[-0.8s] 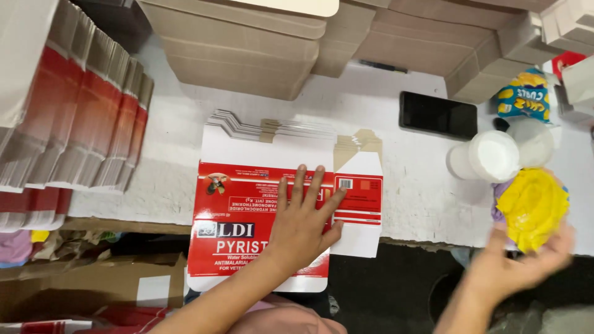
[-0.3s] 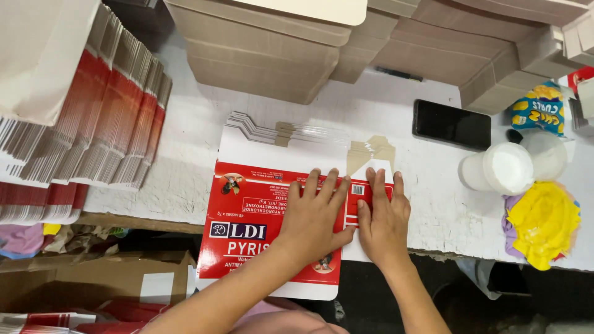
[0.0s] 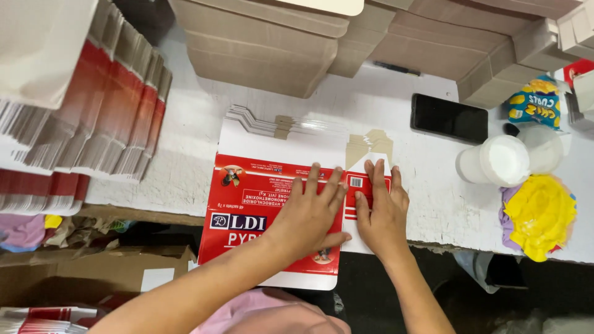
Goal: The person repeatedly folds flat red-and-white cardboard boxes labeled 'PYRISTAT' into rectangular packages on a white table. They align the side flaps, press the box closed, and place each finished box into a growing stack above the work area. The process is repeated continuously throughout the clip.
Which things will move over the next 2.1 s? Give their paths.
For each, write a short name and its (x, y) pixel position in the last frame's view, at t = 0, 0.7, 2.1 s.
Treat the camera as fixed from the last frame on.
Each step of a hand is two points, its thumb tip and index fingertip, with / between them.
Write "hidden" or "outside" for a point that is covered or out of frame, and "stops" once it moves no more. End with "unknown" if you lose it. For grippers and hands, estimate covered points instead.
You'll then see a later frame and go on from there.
stack of flat red-and-white PYRISTAT boxes: (293, 206) (289, 208) (306, 203)
left hand: (346, 239)/(341, 184) (221, 177)/(193, 153) (178, 180)/(207, 180)
right hand: (359, 195)/(379, 161) (358, 197)/(379, 161) (415, 204)/(454, 168)

